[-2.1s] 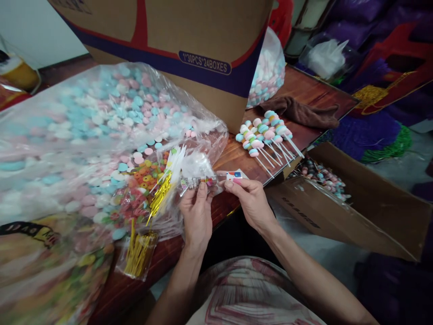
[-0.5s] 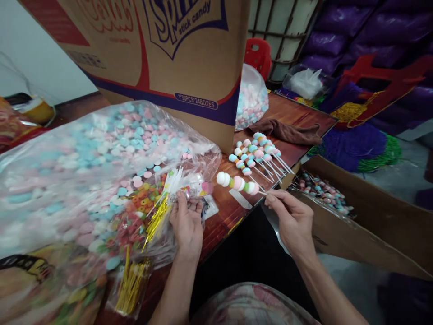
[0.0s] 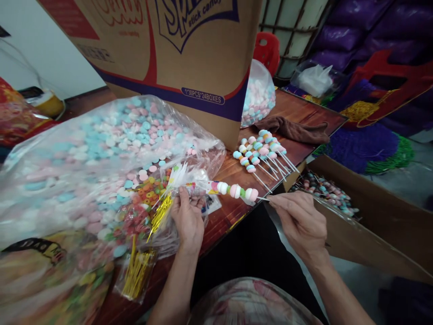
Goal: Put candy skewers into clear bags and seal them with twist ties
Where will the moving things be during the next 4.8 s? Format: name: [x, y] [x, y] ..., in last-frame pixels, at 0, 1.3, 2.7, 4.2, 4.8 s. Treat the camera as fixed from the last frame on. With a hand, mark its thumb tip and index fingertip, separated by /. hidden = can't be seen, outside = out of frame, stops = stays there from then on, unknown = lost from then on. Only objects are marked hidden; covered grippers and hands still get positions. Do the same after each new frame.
clear printed candy bag: [199, 188] [200, 191] [207, 191] [210, 187] [208, 186]
pastel marshmallow candy skewer: [238, 192] [237, 197] [239, 197] [224, 208] [225, 206]
left hand: [186, 184]/[189, 187] [183, 186]/[186, 190] [190, 187]/[195, 189] [218, 188]/[220, 194] [211, 184]/[216, 191]
right hand: [275, 201]/[267, 201] [270, 202]/[268, 213] [263, 201]/[266, 219] [238, 226]/[230, 228] [242, 219]/[245, 225]

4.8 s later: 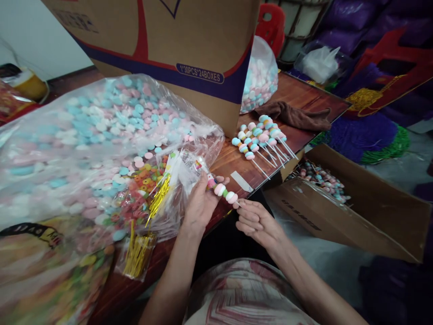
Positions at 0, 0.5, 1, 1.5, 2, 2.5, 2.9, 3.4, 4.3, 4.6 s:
clear printed candy bag: [205, 172] [207, 173] [198, 181] [201, 179] [202, 183] [204, 180] [195, 182] [203, 181] [219, 180] [220, 184]
pastel marshmallow candy skewer: [223, 191] [220, 191] [219, 197] [219, 197] [219, 200] [222, 199] [241, 183] [227, 172] stops
left hand: [209, 169]/[213, 177] [215, 172]/[224, 180] [193, 162]/[203, 167] [203, 166]/[208, 178] [196, 168]/[208, 180] [201, 168]/[213, 178] [187, 167]/[200, 172] [196, 170]/[216, 167] [210, 177]/[211, 181] [194, 177]/[203, 178]
right hand: [240, 204]/[242, 210] [229, 205]/[226, 211] [236, 205]/[233, 212] [233, 208]/[229, 216] [235, 216]/[225, 218] [234, 209]/[231, 218] [255, 194]/[253, 201] [224, 192]/[218, 194] [226, 188]/[223, 184] [224, 186]/[218, 194]

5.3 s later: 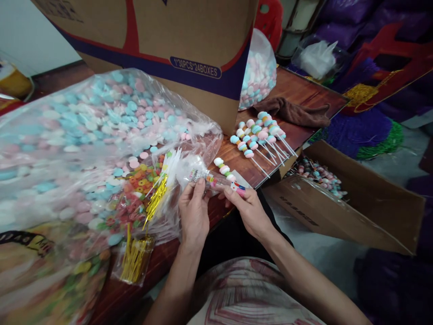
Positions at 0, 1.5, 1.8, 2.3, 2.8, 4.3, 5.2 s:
clear printed candy bag: [218, 183] [191, 174] [194, 176] [196, 181] [198, 181] [199, 178] [201, 179]
pastel marshmallow candy skewer: [227, 172] [240, 173] [235, 183] [233, 187] [234, 189] [220, 191] [217, 191]
left hand: [206, 179]/[205, 184] [171, 174]/[177, 175] [173, 171]/[179, 174] [177, 171]/[181, 176] [180, 171]/[183, 177] [200, 168]/[208, 174] [204, 165]/[206, 170]
right hand: [225, 186]/[214, 189] [257, 184]/[252, 187] [258, 192]/[252, 196] [257, 193]/[251, 197] [255, 193]/[252, 201] [240, 200]/[235, 207] [231, 200]/[232, 209]

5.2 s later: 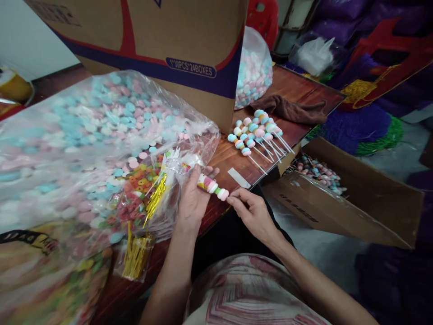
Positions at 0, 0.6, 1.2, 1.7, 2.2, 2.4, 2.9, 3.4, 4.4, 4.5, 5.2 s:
clear printed candy bag: [198, 177] [197, 178] [198, 176] [197, 178] [198, 179] [201, 176] [200, 176] [198, 178] [198, 179] [201, 179] [203, 167]
pastel marshmallow candy skewer: [214, 189] [215, 191] [213, 194] [213, 191] [213, 196] [214, 194] [211, 187] [210, 189] [206, 186] [207, 184] [210, 173]
left hand: [201, 163]/[203, 168] [193, 162]/[203, 170] [192, 166]/[204, 171] [198, 168]/[205, 177] [188, 169]/[207, 176] [198, 168]/[211, 179] [224, 177]/[222, 185] [193, 162]/[198, 167] [201, 165]/[206, 175] [206, 166]/[209, 177] [211, 178]/[209, 181]
right hand: [228, 197]/[229, 206] [229, 198]/[232, 211] [224, 211]/[225, 215] [227, 204]/[228, 215] [225, 209]/[228, 221] [224, 203]/[226, 216] [226, 200]/[227, 212] [224, 197]/[225, 208] [226, 202]/[221, 209] [226, 201]/[223, 210] [228, 195]/[226, 201]

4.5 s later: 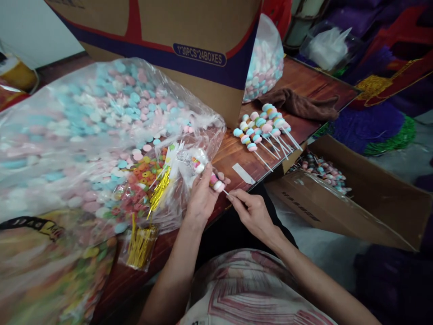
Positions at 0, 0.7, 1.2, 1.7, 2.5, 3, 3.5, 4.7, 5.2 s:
clear printed candy bag: [206, 173] [209, 161] [210, 164] [207, 171] [210, 165] stops
pastel marshmallow candy skewer: [211, 179] [215, 167] [216, 169] [212, 174] [213, 168] stops
left hand: [211, 160]/[214, 171] [216, 172]/[214, 175] [218, 176]/[219, 183] [217, 180]/[217, 187] [215, 180]/[214, 179] [214, 179]/[215, 180] [213, 180]/[213, 188] [213, 184]/[215, 180] [217, 188]/[218, 190]
right hand: [230, 196]/[227, 205] [233, 190]/[230, 196] [235, 188]/[229, 190] [234, 189]/[228, 189] [231, 189]/[224, 189] [229, 191]/[223, 188] [232, 189]/[227, 192] [228, 190]/[221, 186] [229, 189]/[223, 190]

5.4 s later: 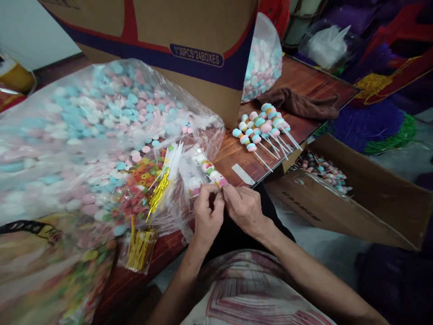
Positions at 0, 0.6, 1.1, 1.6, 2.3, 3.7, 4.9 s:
clear printed candy bag: [210, 170] [197, 170] [197, 175] [178, 202] [109, 199] [165, 174] [188, 176]
pastel marshmallow candy skewer: [212, 172] [199, 172] [198, 176] [179, 203] [112, 204] [166, 179] [188, 181]
gold twist tie: hidden hidden hidden hidden hidden [167, 195] [186, 198]
left hand: [218, 194]/[220, 197] [213, 173]/[217, 174] [215, 182]/[223, 178] [189, 207]/[196, 202] [127, 214]/[131, 218] [167, 194]/[169, 201] [187, 195]/[187, 199]
right hand: [227, 189]/[223, 194] [226, 193]/[224, 202] [220, 195]/[221, 206] [196, 210]/[206, 226] [156, 176]/[157, 175] [163, 198]/[175, 195] [184, 196]/[194, 197]

